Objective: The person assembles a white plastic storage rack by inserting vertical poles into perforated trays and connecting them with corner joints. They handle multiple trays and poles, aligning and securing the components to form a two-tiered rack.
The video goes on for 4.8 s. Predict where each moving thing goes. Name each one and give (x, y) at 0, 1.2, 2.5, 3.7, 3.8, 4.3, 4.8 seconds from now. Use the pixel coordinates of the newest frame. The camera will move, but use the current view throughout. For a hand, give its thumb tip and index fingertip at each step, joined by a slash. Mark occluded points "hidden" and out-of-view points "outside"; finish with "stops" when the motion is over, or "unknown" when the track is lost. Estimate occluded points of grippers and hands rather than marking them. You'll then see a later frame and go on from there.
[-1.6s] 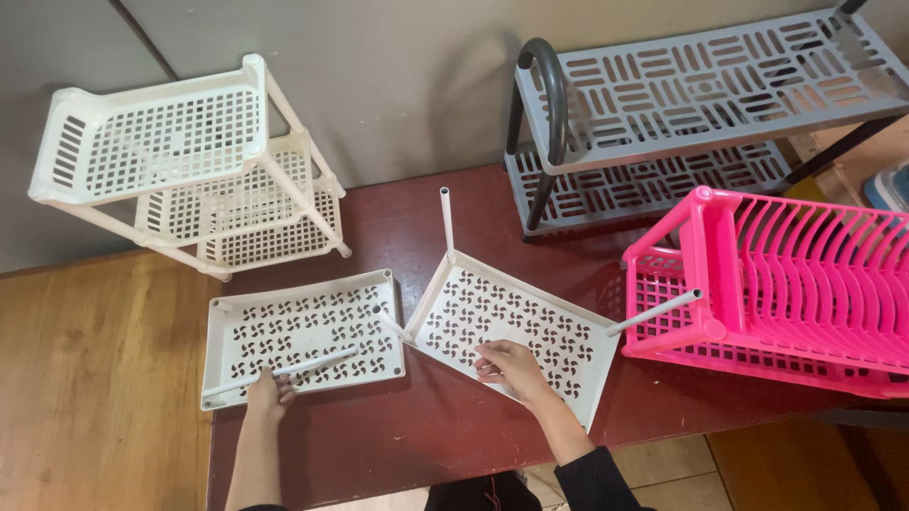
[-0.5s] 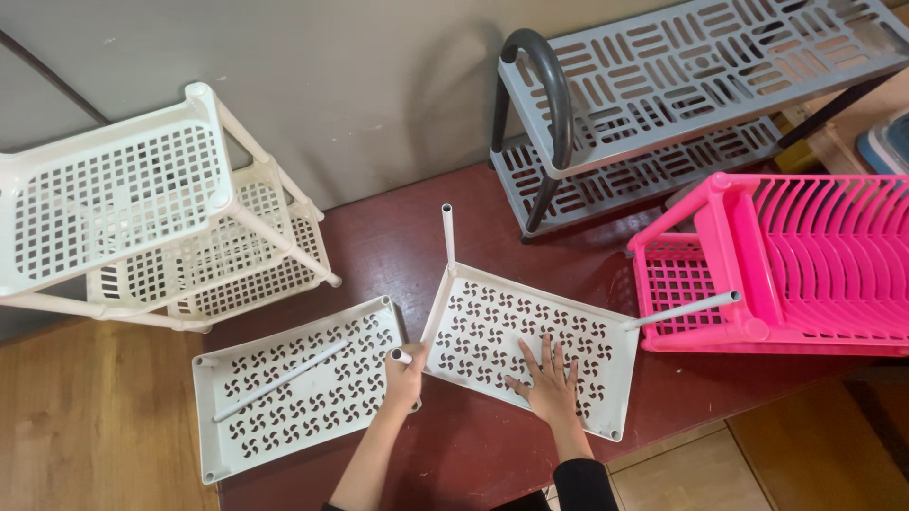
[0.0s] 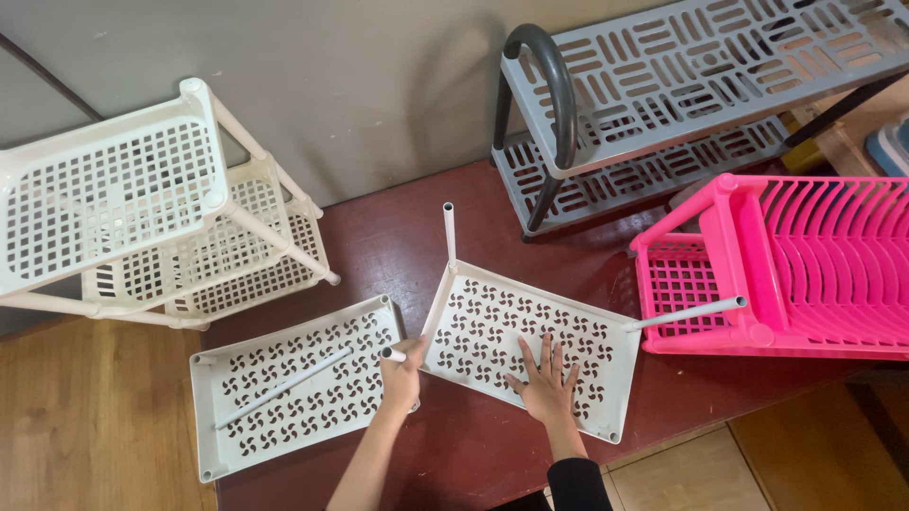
white plastic pole: (401, 358) (343, 442) stops
left hand: (422, 337)/(417, 365) (356, 354)/(351, 338) (452, 223)/(446, 247) (440, 219)/(452, 243) (438, 219)/(454, 242) (473, 223)/(452, 245) (448, 215)/(460, 244)

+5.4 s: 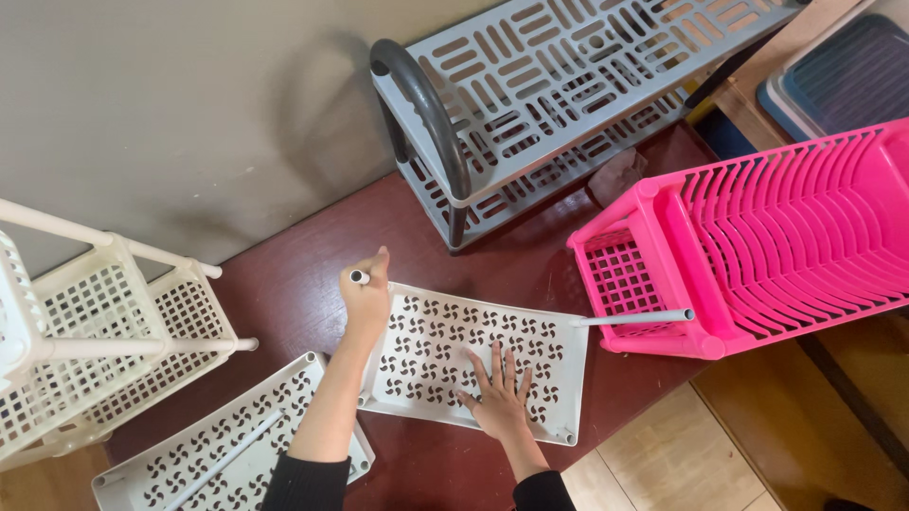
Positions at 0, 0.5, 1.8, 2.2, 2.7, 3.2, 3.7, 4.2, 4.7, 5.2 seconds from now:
white pinwheel-pattern tray: (476, 363) (477, 362) (505, 384) (505, 384) (501, 382) (500, 381) (505, 387) (501, 377) (470, 368) (475, 368)
white plastic pole: (372, 282) (370, 281) (376, 333) (359, 313) (253, 448) (258, 497) outside outside stops
left hand: (384, 251)/(377, 287) (366, 246)/(369, 283) (367, 307)/(386, 335) (389, 297)/(371, 334) (284, 441)/(259, 425) (274, 491)/(272, 464) (322, 455)/(327, 440) (452, 450)/(433, 428) (448, 449)/(434, 423) (460, 398)/(450, 404)
right hand: (457, 391)/(470, 351) (458, 392)/(473, 352) (445, 423)/(429, 343) (448, 426)/(431, 346) (445, 427)/(429, 345) (442, 429)/(426, 345) (442, 426)/(444, 359) (500, 393)/(498, 362) (554, 374)/(585, 342) (558, 356)/(584, 312)

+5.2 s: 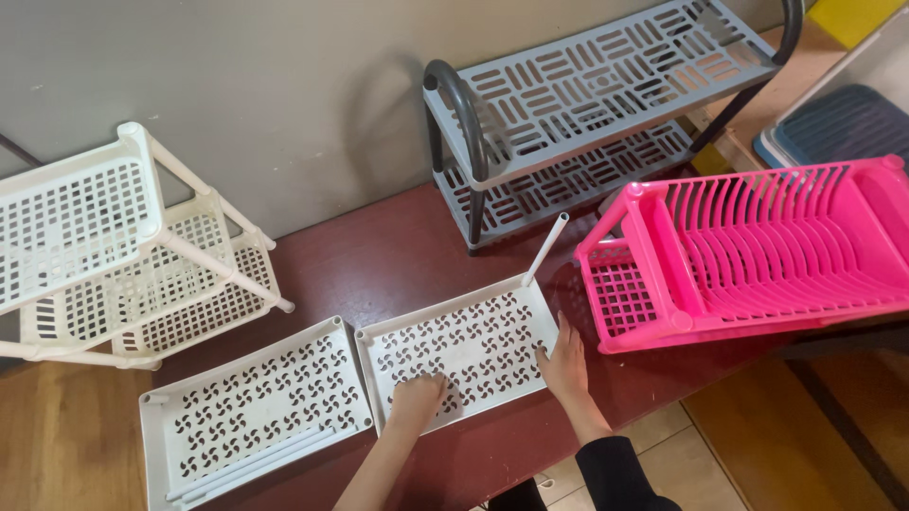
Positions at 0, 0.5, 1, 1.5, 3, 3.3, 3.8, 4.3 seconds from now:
white pinwheel-pattern tray: (462, 353) (459, 366) (459, 370) (461, 374) (456, 376) (459, 361) stops
white plastic pole: (545, 248) (545, 248) (542, 258) (548, 266) (511, 298) (494, 310) (404, 382) (295, 429)
left hand: (445, 380)/(436, 386) (508, 353)/(478, 303) (516, 348)/(470, 301) (519, 351)/(472, 307) (514, 357)/(468, 311) (462, 352)/(430, 326) (336, 421)/(338, 399) (247, 450)/(256, 437)
right hand: (538, 350)/(563, 310) (510, 274)/(528, 253) (527, 250)/(535, 277) (542, 245)/(536, 276) (511, 265)/(506, 270) (501, 277)/(489, 288) (382, 386)/(380, 388) (392, 383)/(390, 375)

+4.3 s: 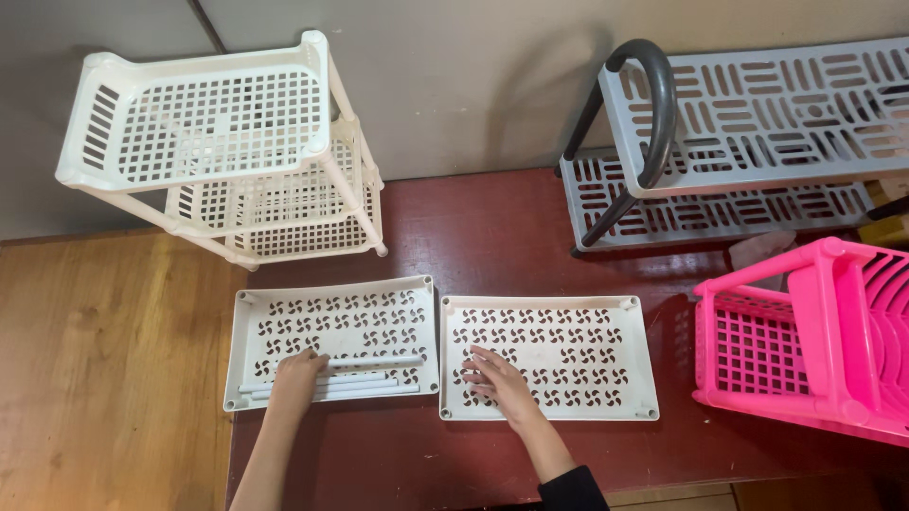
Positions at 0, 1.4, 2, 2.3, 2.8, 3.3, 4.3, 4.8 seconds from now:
white pinwheel-pattern tray: (334, 342) (332, 343) (402, 343) (505, 353) (547, 366) (552, 364) (544, 324) (542, 323)
white plastic pole: (355, 363) (494, 309) stops
left hand: (317, 369)/(328, 360) (360, 397)/(372, 381) (443, 421)/(451, 411) (531, 434)/(536, 428) (577, 442)/(588, 424) (441, 382)/(426, 378) (437, 327)/(426, 323) (434, 322)/(427, 324)
right hand: (478, 358)/(472, 348) (487, 404)/(502, 389) (577, 371)/(562, 392) (669, 369)/(636, 357) (644, 358)/(650, 341) (640, 349)/(635, 354) (631, 313)/(625, 316) (632, 308)/(629, 322)

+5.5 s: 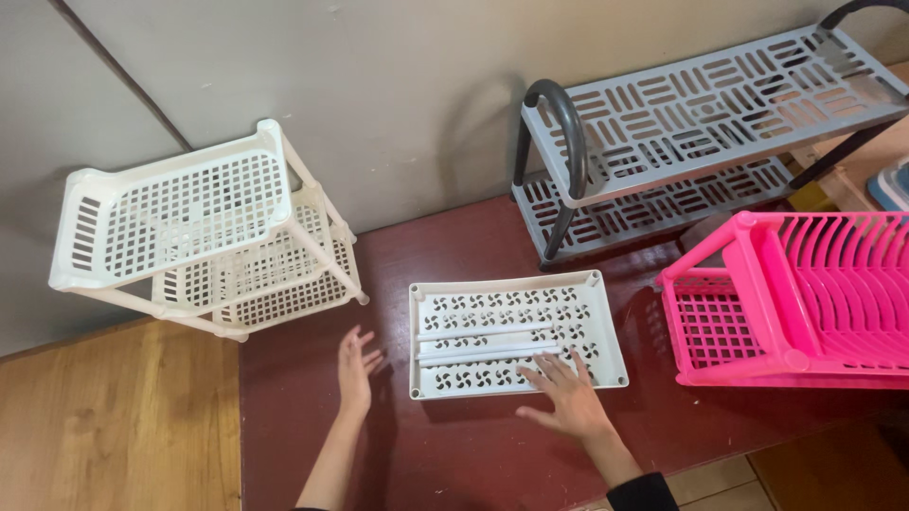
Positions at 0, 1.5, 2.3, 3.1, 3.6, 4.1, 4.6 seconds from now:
white pinwheel-pattern tray: (514, 334) (493, 321) (474, 302) (436, 304) (419, 275) (414, 267) (415, 266)
cream three-tier basket rack: (220, 244) (216, 332) (145, 424) (117, 369) (139, 346) (145, 341) (147, 350)
left hand: (352, 339)/(357, 327) (319, 380)/(309, 364) (269, 471)/(277, 459) (204, 354)/(219, 370) (236, 351)/(244, 363) (237, 347)/(245, 348) (242, 354)/(248, 358)
right hand: (520, 408)/(521, 362) (497, 381)/(483, 357) (472, 360)/(459, 337) (450, 363)/(432, 348) (442, 326)/(425, 311) (440, 317)/(424, 303) (440, 319)/(425, 302)

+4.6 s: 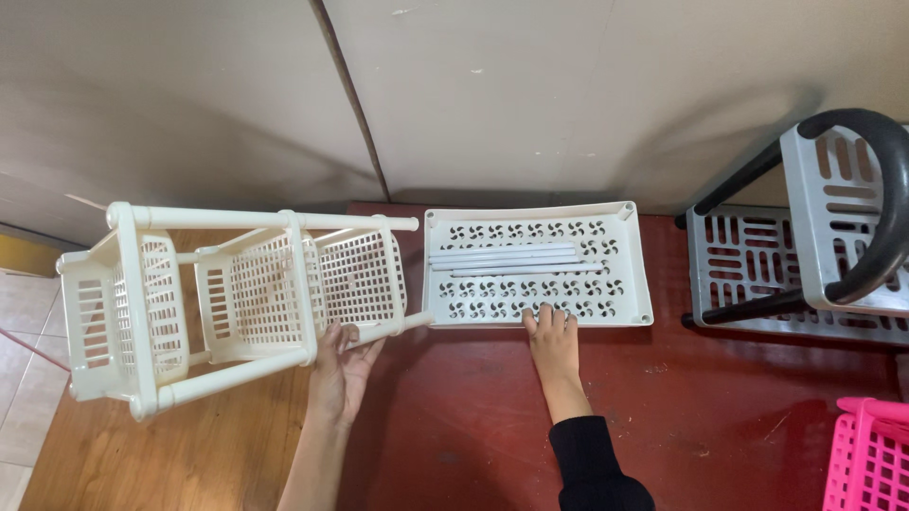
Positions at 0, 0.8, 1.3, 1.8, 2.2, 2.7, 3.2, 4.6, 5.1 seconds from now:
white pinwheel-pattern tray: (535, 265) (539, 257) (573, 254) stops
cream three-tier basket rack: (249, 301) (205, 343) (227, 340) (261, 288) (291, 260) (282, 279) (284, 289) (272, 348) (269, 380)
left hand: (338, 323)/(342, 328) (298, 350)/(306, 362) (341, 356)/(349, 372) (386, 324)/(386, 321) (410, 324)/(411, 310) (419, 329)/(422, 309) (423, 358)/(429, 330) (424, 405)/(421, 372) (433, 425)/(437, 393)
right hand: (541, 332)/(531, 308) (542, 321)/(533, 297) (564, 315)/(564, 291) (524, 330)/(550, 287) (403, 389)/(417, 327) (354, 399)/(360, 339) (311, 342)/(339, 328) (340, 435)/(338, 404) (395, 464)/(380, 428)

